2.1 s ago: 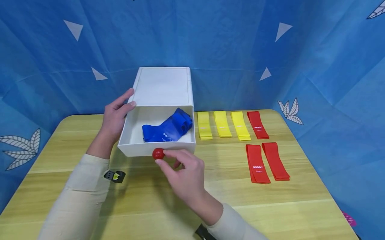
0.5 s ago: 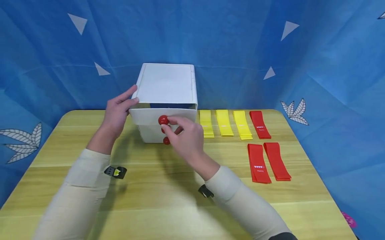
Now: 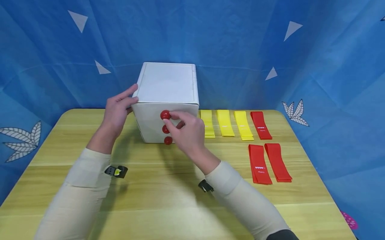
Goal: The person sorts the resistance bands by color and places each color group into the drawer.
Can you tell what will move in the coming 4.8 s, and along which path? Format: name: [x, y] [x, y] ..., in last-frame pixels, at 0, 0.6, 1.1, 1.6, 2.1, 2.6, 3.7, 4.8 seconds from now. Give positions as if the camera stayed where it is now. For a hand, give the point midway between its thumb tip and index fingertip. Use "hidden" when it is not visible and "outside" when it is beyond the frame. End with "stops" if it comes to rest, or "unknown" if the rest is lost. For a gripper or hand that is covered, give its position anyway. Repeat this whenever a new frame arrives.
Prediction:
white drawer with red knob: [163, 127] [163, 127] [163, 127] [164, 128] [164, 129] [165, 133] [165, 146] [166, 151]
right hand: [168, 116] [168, 116] [170, 128] [167, 130] [168, 130] [167, 137] [166, 161] [177, 175]

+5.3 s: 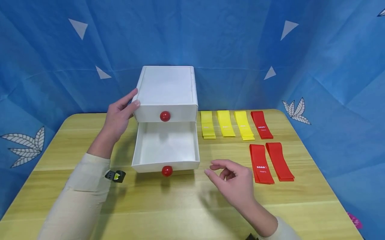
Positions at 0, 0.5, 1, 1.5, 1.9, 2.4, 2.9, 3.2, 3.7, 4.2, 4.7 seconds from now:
red resistance band: [260, 163] [260, 163] [260, 163] [260, 163] [260, 163] [260, 164] [261, 167] [260, 166] [258, 164] [249, 151] [240, 141]
right hand: [209, 167] [237, 145] [257, 135] [260, 136] [259, 142] [259, 145] [257, 149] [259, 149] [261, 149] [257, 141] [254, 130]

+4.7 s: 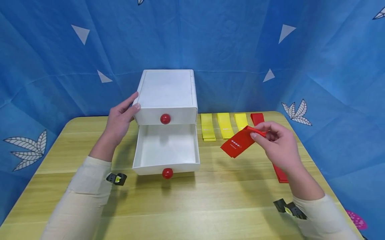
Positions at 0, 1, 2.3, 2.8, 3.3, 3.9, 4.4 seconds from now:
red resistance band: [239, 141] [176, 137] [174, 148] stops
right hand: [253, 131] [186, 127] [183, 132] [191, 129] [211, 130] [253, 129] [269, 132]

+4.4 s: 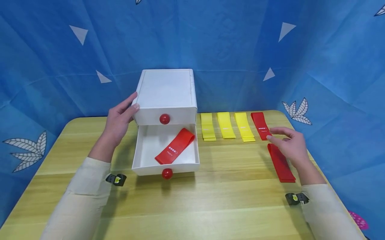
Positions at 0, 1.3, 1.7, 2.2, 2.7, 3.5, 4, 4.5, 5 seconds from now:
red resistance band: [280, 163] [281, 163] [282, 161] [284, 154] [278, 140] [241, 115] [210, 113] [171, 131] [152, 149]
right hand: [269, 131] [278, 145] [286, 147] [297, 143] [295, 133] [263, 106] [232, 103] [188, 120] [162, 138]

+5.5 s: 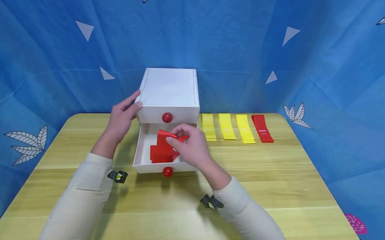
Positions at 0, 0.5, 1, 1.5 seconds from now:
red resistance band: [163, 147] [169, 146] [172, 145] [172, 144]
right hand: [171, 137] [181, 135] [197, 129] [223, 129]

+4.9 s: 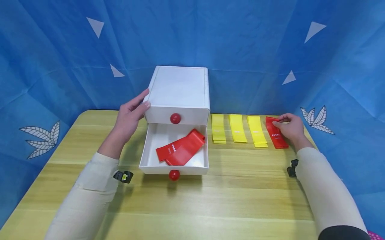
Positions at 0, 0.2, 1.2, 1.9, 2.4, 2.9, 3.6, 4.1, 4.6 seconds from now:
red resistance band: [276, 133] [276, 132] [285, 135] [278, 138] [243, 137] [199, 136] [161, 147] [173, 149] [184, 151]
right hand: [276, 121] [278, 121] [296, 127] [295, 133] [263, 131] [215, 129] [168, 140] [176, 138] [199, 138]

